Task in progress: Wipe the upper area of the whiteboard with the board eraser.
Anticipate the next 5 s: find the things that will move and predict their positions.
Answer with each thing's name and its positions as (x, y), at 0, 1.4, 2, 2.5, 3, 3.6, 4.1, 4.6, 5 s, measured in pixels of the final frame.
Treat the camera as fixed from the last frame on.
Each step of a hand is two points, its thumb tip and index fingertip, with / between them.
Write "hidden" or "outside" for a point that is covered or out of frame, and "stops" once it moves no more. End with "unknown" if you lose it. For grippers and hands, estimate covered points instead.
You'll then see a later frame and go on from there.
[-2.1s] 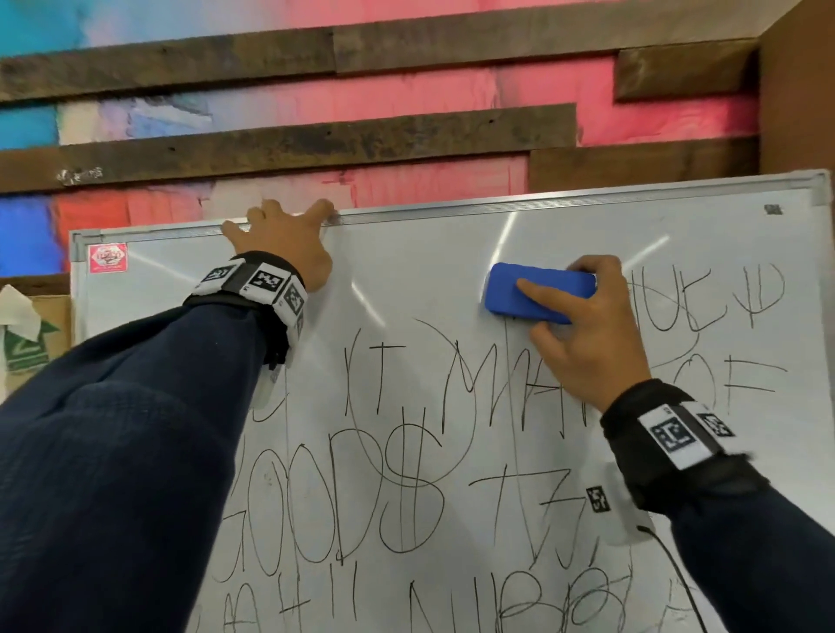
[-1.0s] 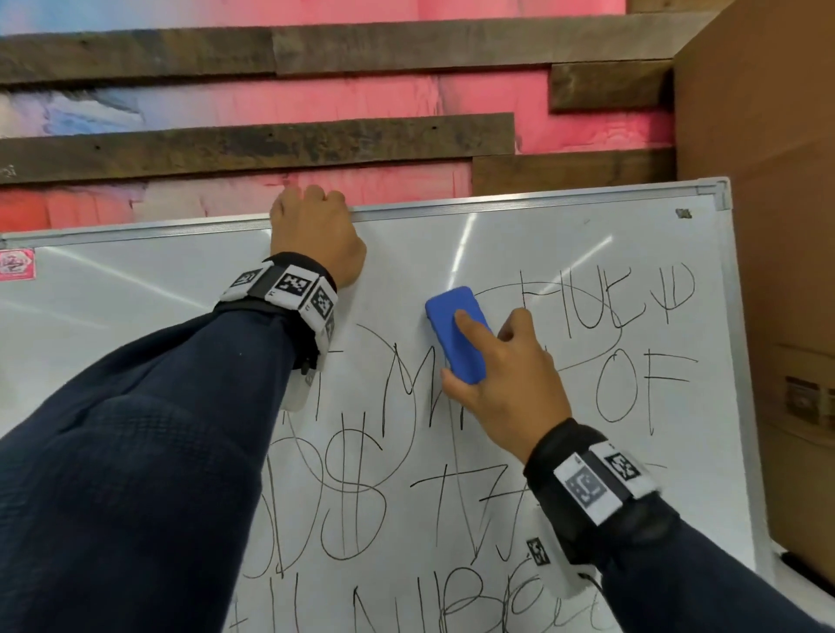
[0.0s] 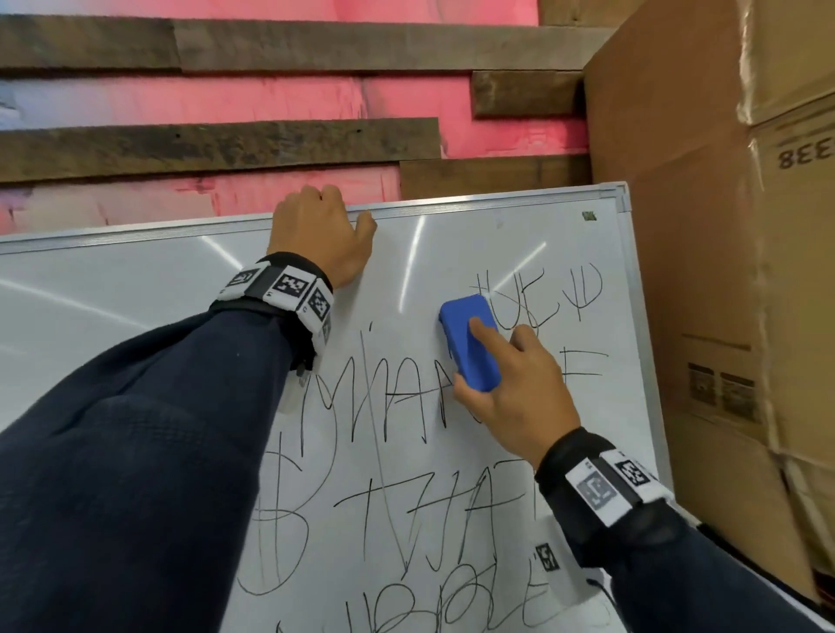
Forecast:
blue board eraser: (474, 342) (570, 317) (597, 298) (585, 318) (599, 326) (592, 332) (601, 334) (576, 350) (602, 349)
left hand: (364, 211)/(333, 213) (423, 225)/(387, 211) (436, 232)/(406, 208) (438, 236)/(418, 207) (440, 250)/(428, 211) (548, 459)/(545, 444) (580, 571)/(581, 556) (557, 575)/(566, 557) (479, 481)/(479, 457)
right hand: (455, 373)/(474, 318) (555, 342)/(577, 295) (583, 319)/(606, 273) (576, 342)/(597, 295) (587, 350)/(609, 306) (579, 357)/(601, 314) (585, 356)/(609, 313) (567, 370)/(584, 323) (581, 368)/(607, 330)

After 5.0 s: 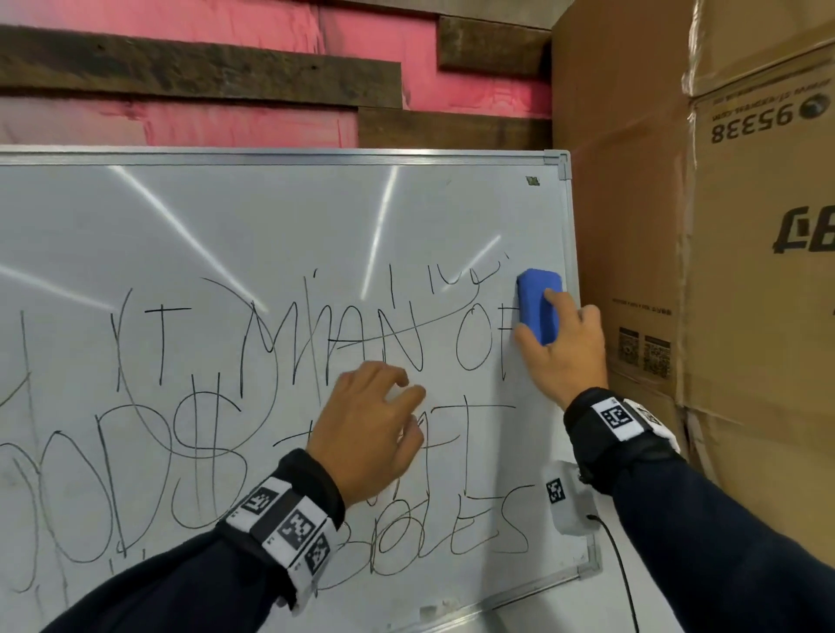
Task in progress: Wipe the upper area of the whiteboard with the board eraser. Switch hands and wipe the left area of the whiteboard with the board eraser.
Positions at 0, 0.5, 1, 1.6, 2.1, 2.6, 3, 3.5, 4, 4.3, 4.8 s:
blue board eraser: (540, 307) (508, 304) (480, 304) (432, 319) (387, 302) (312, 323) (301, 318) (222, 316) (222, 311) (217, 302) (171, 318)
left hand: (415, 424)/(417, 403) (355, 372)/(354, 339) (320, 365)/(318, 319) (289, 364)/(285, 314) (242, 354)/(236, 303) (196, 350)/(188, 300) (159, 345)/(151, 293) (176, 329)/(179, 290) (221, 288)/(219, 258) (252, 318)/(224, 270) (195, 339)/(185, 288)
right hand: (519, 323)/(547, 289) (494, 319)/(515, 284) (464, 326)/(487, 286) (416, 344)/(436, 300) (367, 328)/(391, 287) (293, 355)/(311, 308) (283, 349)/(301, 304) (190, 349)/(227, 308) (193, 367)/(235, 302) (227, 398)/(251, 333) (276, 426)/(288, 393)

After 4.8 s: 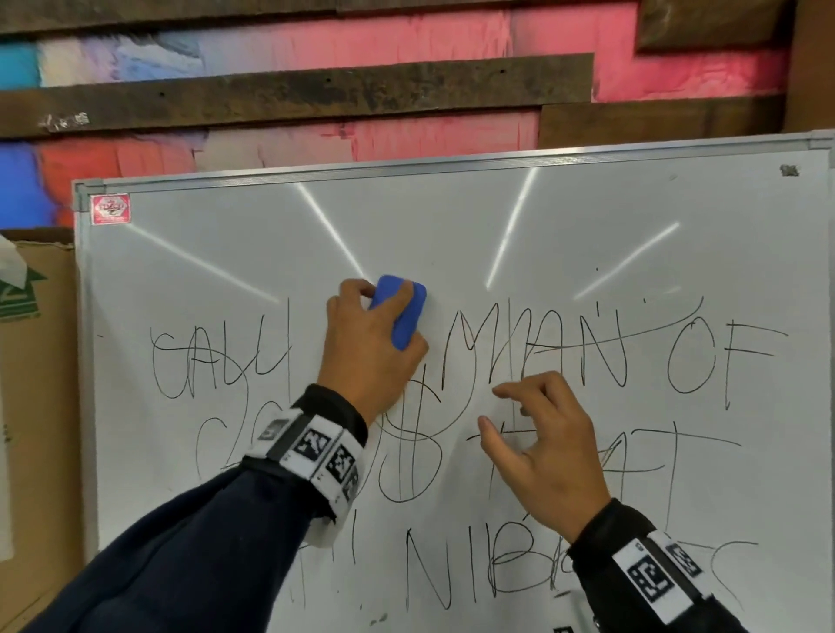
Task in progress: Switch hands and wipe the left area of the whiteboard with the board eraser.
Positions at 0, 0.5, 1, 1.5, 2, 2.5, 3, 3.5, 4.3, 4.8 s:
blue board eraser: (397, 311) (363, 305) (362, 321) (348, 326) (295, 321) (265, 350) (283, 339) (185, 353) (149, 366) (168, 354)
left hand: (415, 331)/(408, 284) (386, 325)/(368, 277) (378, 343)/(366, 291) (368, 346)/(350, 296) (320, 339)/(298, 292) (280, 371)/(265, 321) (299, 360)/(279, 310) (211, 358)/(175, 325) (172, 377)/(141, 342) (191, 362)/(151, 323)
right hand: (485, 422)/(495, 392) (473, 483)/(476, 471) (445, 467)/(448, 456) (437, 473)/(438, 462) (413, 478)/(414, 465) (363, 498)/(367, 485) (332, 528)/(338, 521) (339, 536)/(348, 530) (338, 553)/(348, 546) (354, 554)/(365, 547)

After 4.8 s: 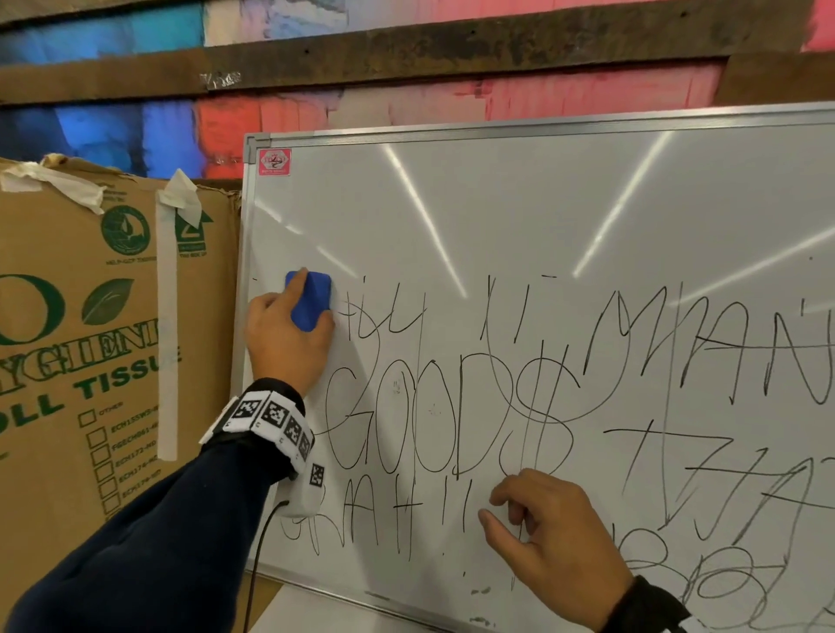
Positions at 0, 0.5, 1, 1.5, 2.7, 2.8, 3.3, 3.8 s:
blue board eraser: (308, 301) (329, 302) (399, 306) (444, 300) (564, 336) (587, 350) (672, 397) (783, 618)
left hand: (327, 311)/(296, 270) (354, 304)/(313, 271) (417, 320)/(390, 278) (465, 314)/(435, 269) (589, 357)/(562, 304) (618, 373)/(588, 317) (686, 430)/(675, 371) outside/(776, 614)
right hand: (483, 525)/(489, 519) (513, 524)/(515, 518) (537, 529)/(541, 526) (598, 529)/(592, 522) outside/(603, 617) outside/(610, 620) outside outside/(804, 609)

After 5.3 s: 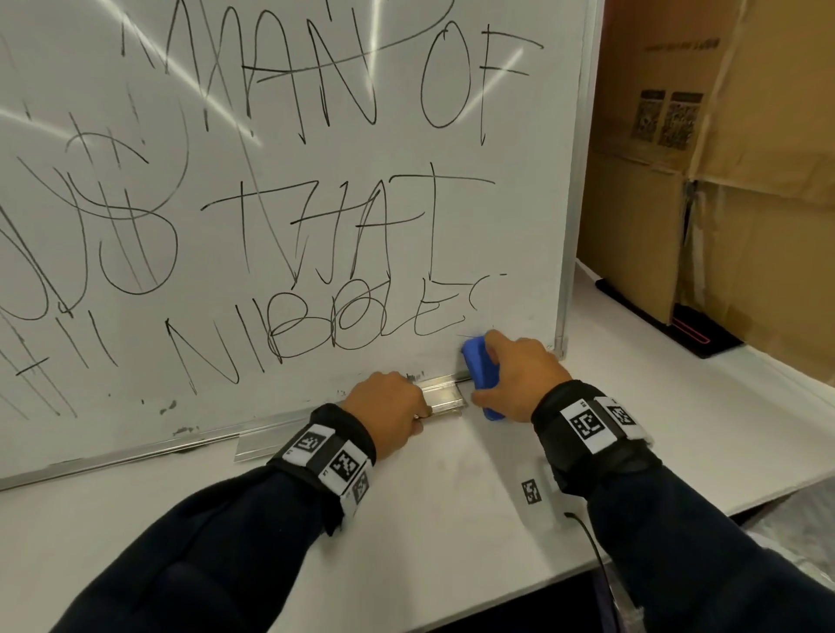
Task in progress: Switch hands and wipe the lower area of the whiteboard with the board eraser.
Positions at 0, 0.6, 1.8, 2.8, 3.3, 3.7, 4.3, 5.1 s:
blue board eraser: (484, 377) (492, 336) (484, 373) (442, 318) (417, 376) (396, 370) (369, 375) (405, 351)
left hand: (423, 421)/(428, 407) (421, 421)/(423, 409) (420, 427)/(425, 407) (360, 431)/(391, 406) (293, 438)/(310, 430) (277, 442)/(303, 435) (279, 442)/(299, 434) (270, 439)/(295, 432)
right hand: (473, 395)/(486, 350) (475, 357)/(497, 315) (465, 391)/(481, 353) (422, 339)/(447, 299) (401, 392)/(421, 345) (382, 389)/(402, 352) (351, 394)/(372, 357) (381, 369)/(406, 335)

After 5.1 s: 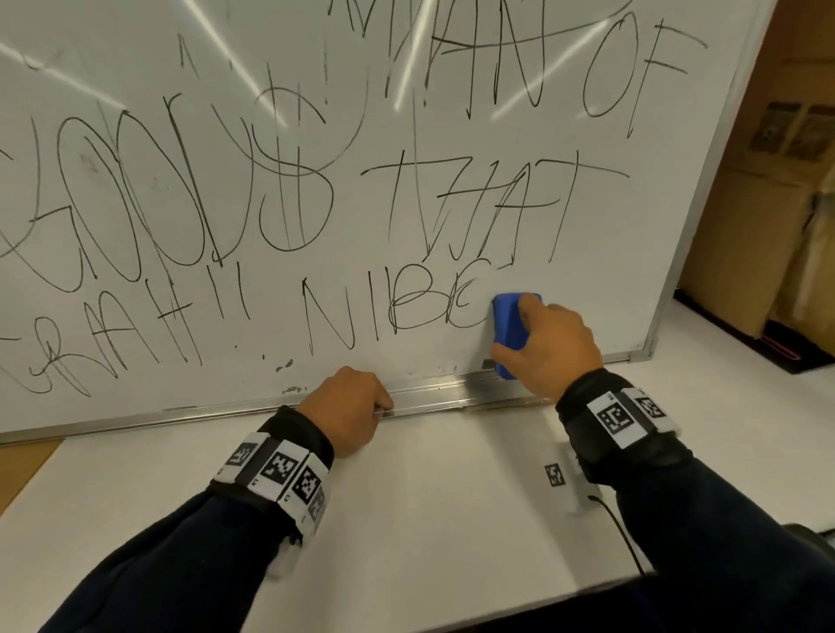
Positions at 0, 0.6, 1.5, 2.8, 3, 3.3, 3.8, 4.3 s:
blue board eraser: (515, 334) (482, 337) (465, 325) (429, 327) (392, 332) (424, 331) (358, 341) (364, 343)
left hand: (375, 407)/(394, 404) (381, 403)/(394, 397) (372, 409)/(386, 405) (371, 411)/(388, 408) (365, 412)/(387, 416) (363, 415)/(382, 419) (345, 418)/(380, 417) (338, 415)/(366, 411)
right hand: (491, 349)/(516, 319) (459, 353)/(483, 320) (475, 355)/(461, 311) (444, 350)/(414, 320) (411, 354)/(378, 328) (440, 352)/(409, 325) (375, 363)/(344, 338) (382, 369)/(353, 336)

